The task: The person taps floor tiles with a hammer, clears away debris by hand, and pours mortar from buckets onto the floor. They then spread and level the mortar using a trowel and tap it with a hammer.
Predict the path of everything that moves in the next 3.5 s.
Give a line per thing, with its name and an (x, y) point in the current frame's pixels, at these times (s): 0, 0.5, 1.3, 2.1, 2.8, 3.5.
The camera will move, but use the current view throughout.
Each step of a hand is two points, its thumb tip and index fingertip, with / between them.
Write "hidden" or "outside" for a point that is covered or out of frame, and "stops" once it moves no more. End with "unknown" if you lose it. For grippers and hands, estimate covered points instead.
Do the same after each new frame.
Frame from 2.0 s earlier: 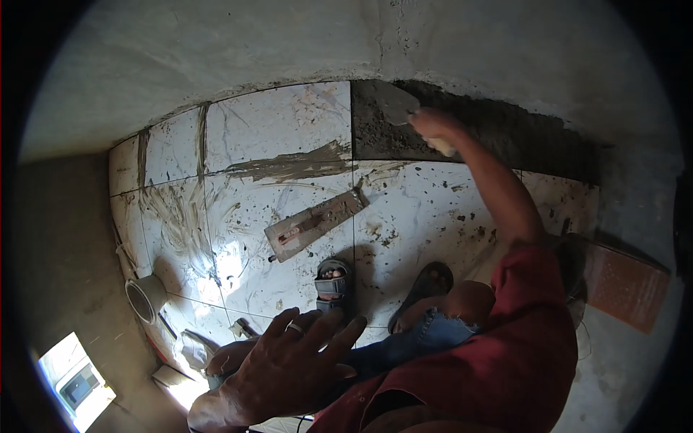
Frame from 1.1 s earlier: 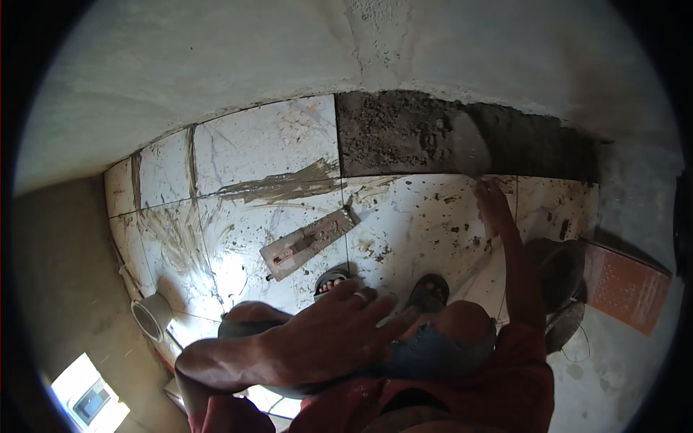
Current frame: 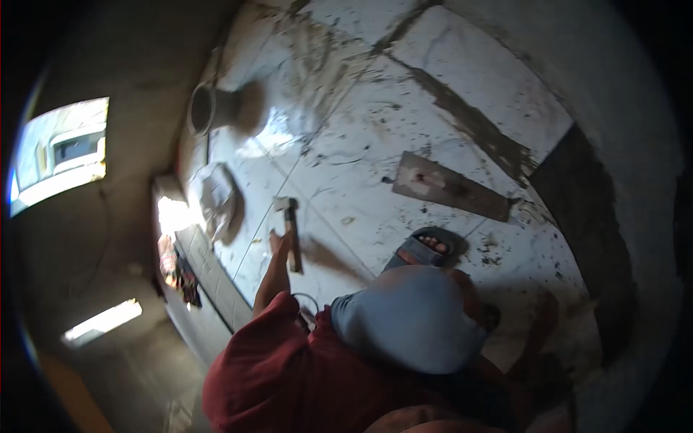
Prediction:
hatchet-style hammer with wooden handle: (291, 229) (307, 214) (560, 183) (565, 171) (594, 180) (523, 201)
left hand: (294, 220)/(276, 220) (307, 209)/(310, 218) (363, 169)/(357, 156) (307, 168)/(297, 165) stops
right hand: (551, 304)/(550, 296) (503, 289)/(505, 281) (568, 224)/(579, 200) (581, 209)/(587, 198) (596, 212)/(600, 208) (565, 215)/(568, 207)

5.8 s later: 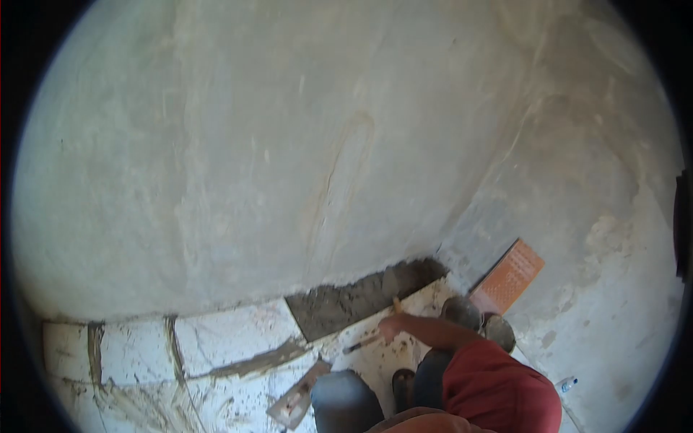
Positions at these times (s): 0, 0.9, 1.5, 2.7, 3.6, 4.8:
hatchet-style hammer with wooden handle: (366, 341) (369, 336) (375, 340) (374, 338) (320, 300) (318, 344)
left hand: (246, 432)/outside outside (320, 311)/(310, 307) (236, 427)/(220, 431) unknown
right hand: (387, 341)/(389, 336) (390, 327)/(386, 326) (388, 333)/(387, 333) (395, 330)/(390, 326) (329, 307)/(335, 300) (334, 334)/(331, 323)

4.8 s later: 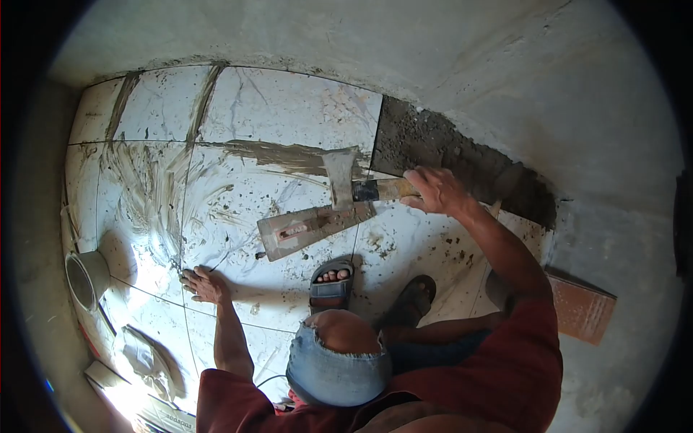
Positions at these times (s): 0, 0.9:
hatchet-style hammer with wooden handle: (378, 189) (388, 177)

